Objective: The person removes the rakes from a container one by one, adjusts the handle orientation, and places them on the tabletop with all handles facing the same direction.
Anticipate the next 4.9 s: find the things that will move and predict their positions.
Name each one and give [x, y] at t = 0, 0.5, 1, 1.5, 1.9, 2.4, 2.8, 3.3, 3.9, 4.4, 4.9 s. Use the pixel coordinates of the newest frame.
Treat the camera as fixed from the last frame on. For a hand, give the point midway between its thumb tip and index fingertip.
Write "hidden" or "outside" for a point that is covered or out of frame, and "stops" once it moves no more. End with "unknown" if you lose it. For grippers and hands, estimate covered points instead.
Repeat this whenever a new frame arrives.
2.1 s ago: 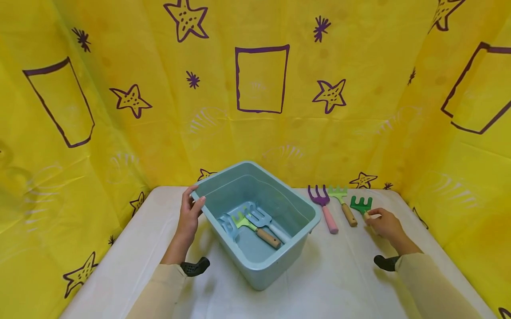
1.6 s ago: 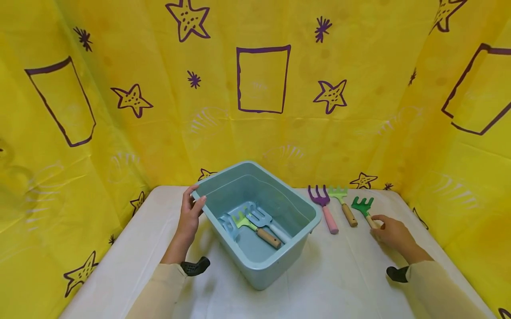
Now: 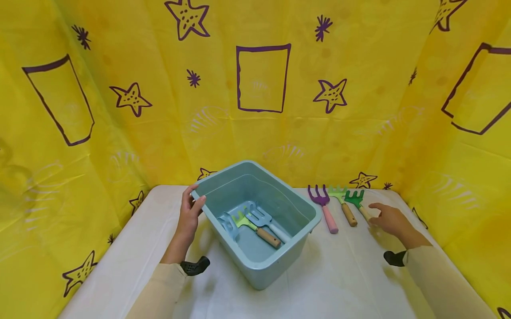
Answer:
right hand: [370, 217] [370, 223] [360, 201] [333, 169] [308, 157] [271, 156] [252, 169] [241, 189] [241, 213] [244, 223] [246, 233]

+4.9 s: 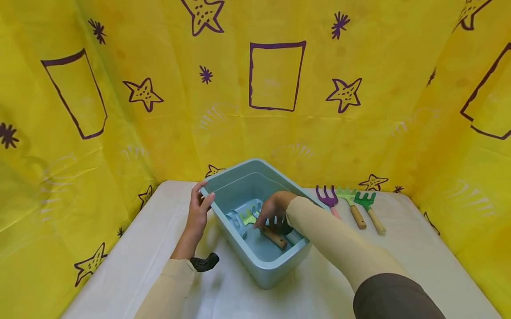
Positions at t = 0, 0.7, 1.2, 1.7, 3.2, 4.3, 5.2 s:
lime green rake with brown wooden handle: [263, 229] [262, 217] [263, 211] [257, 197] [313, 176] [370, 206] [397, 222]
right hand: [254, 232] [257, 223] [259, 216] [255, 203] [314, 179] [369, 207] [401, 227]

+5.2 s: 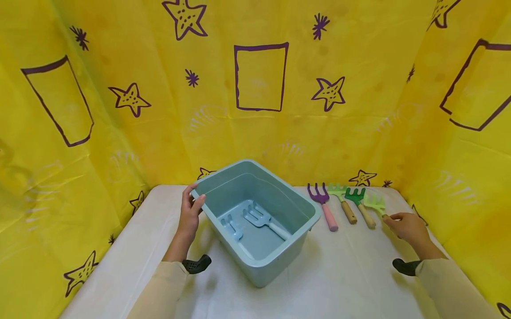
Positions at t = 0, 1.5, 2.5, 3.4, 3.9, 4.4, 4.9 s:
right hand: [388, 221] [391, 217] [351, 158] [269, 145] [244, 174] [243, 193] [246, 209]

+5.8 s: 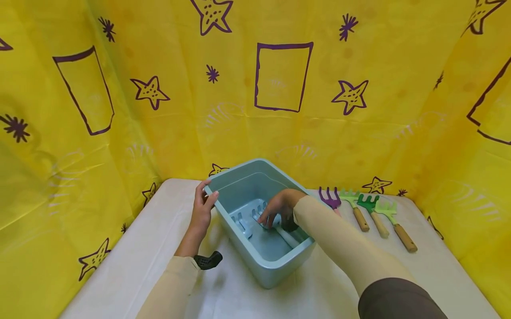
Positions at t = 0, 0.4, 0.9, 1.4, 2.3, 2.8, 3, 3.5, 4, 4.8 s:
light blue garden fork: [277, 227] [271, 228] [270, 226] [267, 221] [267, 224] [267, 217] [267, 213] [267, 208] [263, 199] [301, 168]
right hand: [258, 226] [257, 225] [257, 226] [254, 220] [256, 228] [257, 219] [261, 216] [262, 212] [260, 203] [298, 173]

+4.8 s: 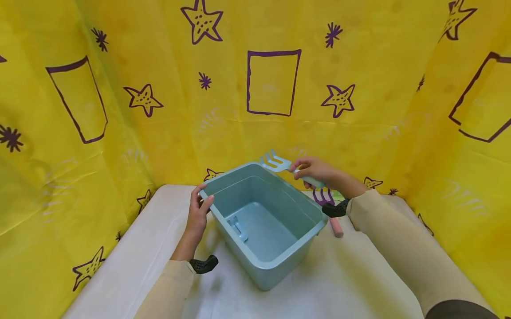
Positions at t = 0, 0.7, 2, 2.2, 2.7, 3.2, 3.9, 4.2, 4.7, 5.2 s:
light blue garden fork: [293, 170] [346, 179] [421, 225] [426, 231] [430, 234] [428, 237] [427, 236] [415, 230] stops
right hand: [290, 175] [339, 185] [416, 228] [422, 234] [429, 242] [425, 243] [427, 237] [416, 216] [373, 178] [335, 158]

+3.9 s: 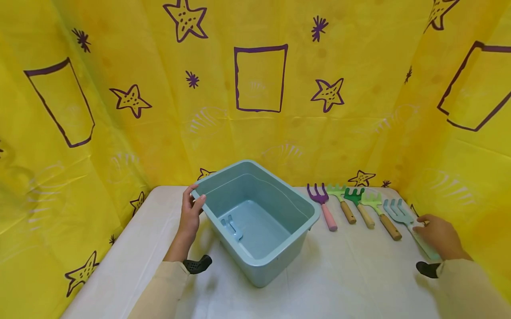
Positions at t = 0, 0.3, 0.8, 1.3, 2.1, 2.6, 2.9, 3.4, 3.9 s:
light blue garden fork: [412, 228] [399, 223] stops
right hand: [418, 228] [407, 207] [364, 172] [325, 153] [271, 162] [245, 182] [233, 192] [226, 210] [220, 222]

